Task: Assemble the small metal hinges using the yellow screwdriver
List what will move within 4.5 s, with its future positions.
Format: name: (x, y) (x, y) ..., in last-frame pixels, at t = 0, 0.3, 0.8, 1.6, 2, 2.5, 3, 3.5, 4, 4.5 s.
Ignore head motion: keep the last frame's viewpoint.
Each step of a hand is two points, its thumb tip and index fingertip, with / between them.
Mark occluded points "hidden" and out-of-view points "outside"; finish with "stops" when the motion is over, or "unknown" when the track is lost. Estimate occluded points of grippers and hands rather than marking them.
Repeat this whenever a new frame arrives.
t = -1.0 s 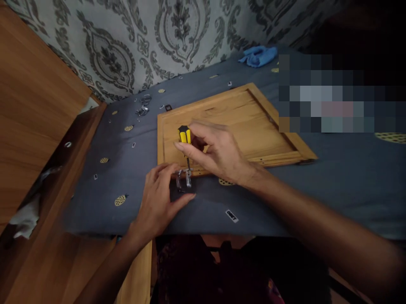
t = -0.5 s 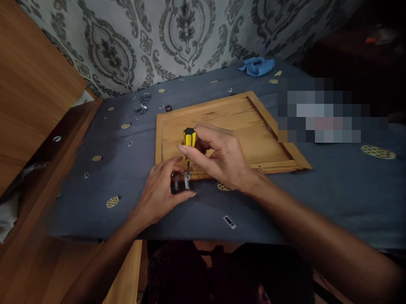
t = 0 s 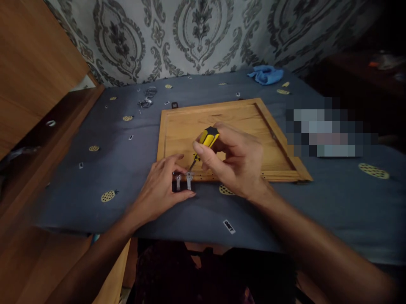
yellow and black screwdriver: (202, 147) (201, 148) (200, 148) (200, 148) (200, 148) (198, 148) (215, 128) (215, 147) stops
left hand: (191, 190)/(186, 158) (192, 191)/(186, 159) (192, 191)/(186, 161) (192, 190)/(186, 160) (192, 191)/(187, 161) (192, 191)/(185, 164) (190, 191)/(185, 160) (191, 190)/(186, 161) (190, 179)/(187, 164) (187, 174)/(186, 163)
right hand: (190, 144)/(204, 157) (185, 150)/(202, 160) (184, 149)/(200, 159) (181, 151)/(199, 159) (181, 151)/(200, 159) (184, 150)/(201, 161) (206, 117)/(216, 129) (232, 156)/(230, 155) (187, 204)/(181, 196) (184, 203)/(178, 205)

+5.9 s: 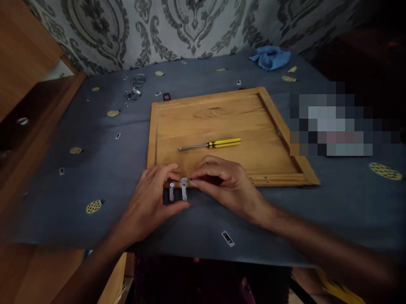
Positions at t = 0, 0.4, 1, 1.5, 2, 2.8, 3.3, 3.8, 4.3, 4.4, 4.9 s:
right hand: (187, 180)/(188, 182) (186, 181)/(181, 184) (188, 184)/(179, 179) (190, 182)/(184, 182) (187, 183)/(184, 188) (187, 179)/(187, 184) (187, 182)/(185, 187) (188, 183)/(184, 186) (188, 184)/(180, 184) (188, 184)/(178, 182) (223, 146)/(213, 140)

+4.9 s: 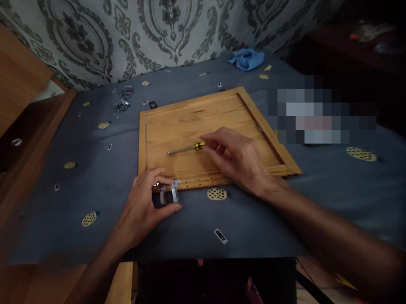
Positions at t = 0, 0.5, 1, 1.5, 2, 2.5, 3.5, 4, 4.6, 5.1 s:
yellow and black screwdriver: (199, 145) (200, 144) (200, 144) (203, 138) (229, 118) (195, 161) (189, 164) (192, 163) (185, 162) (165, 154)
right hand: (206, 147)/(197, 143) (209, 144)/(207, 139) (208, 145)/(206, 140) (205, 143)/(211, 140) unknown

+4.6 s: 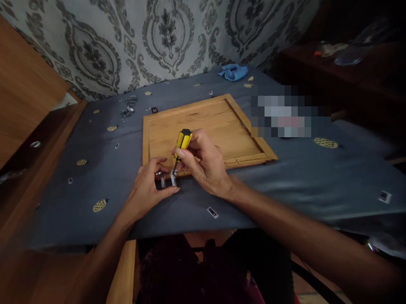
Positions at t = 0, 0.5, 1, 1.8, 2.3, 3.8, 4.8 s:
yellow and black screwdriver: (181, 147) (167, 142) (172, 139) (167, 146) (163, 150) (170, 145) (169, 144)
left hand: (177, 187)/(167, 162) (177, 185)/(166, 167) (177, 185)/(167, 171) (177, 184)/(167, 165) stops
right hand: (174, 149)/(182, 148) (158, 145)/(170, 150) (157, 144)/(175, 147) (157, 158)/(169, 149) (157, 166)/(163, 154) (159, 157)/(172, 148) (158, 154)/(171, 148)

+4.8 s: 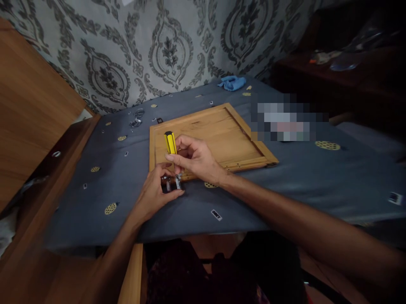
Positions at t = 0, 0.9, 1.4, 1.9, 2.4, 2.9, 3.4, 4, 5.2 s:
yellow and black screwdriver: (173, 150) (176, 144) (177, 143) (174, 148) (171, 153) (173, 150) (171, 153) (175, 147) (175, 148)
right hand: (163, 158)/(175, 154) (163, 151)/(180, 148) (164, 150)/(180, 149) (162, 155)/(177, 151) (159, 162)/(174, 156) (159, 159)/(176, 153) (159, 162)/(173, 158) (162, 152)/(178, 152) (161, 153)/(179, 154)

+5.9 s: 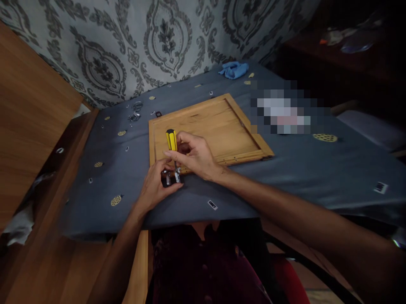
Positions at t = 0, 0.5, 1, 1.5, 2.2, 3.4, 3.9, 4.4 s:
left hand: (181, 183)/(172, 161) (182, 182)/(172, 170) (182, 182)/(172, 170) (181, 182)/(173, 166) (181, 183)/(174, 161) stops
right hand: (160, 151)/(177, 152) (164, 157)/(178, 159) (163, 159)/(169, 161) (160, 155)/(177, 156) (164, 150)/(179, 155) (164, 152)/(179, 157) (163, 151)/(178, 153) (167, 153)/(179, 157)

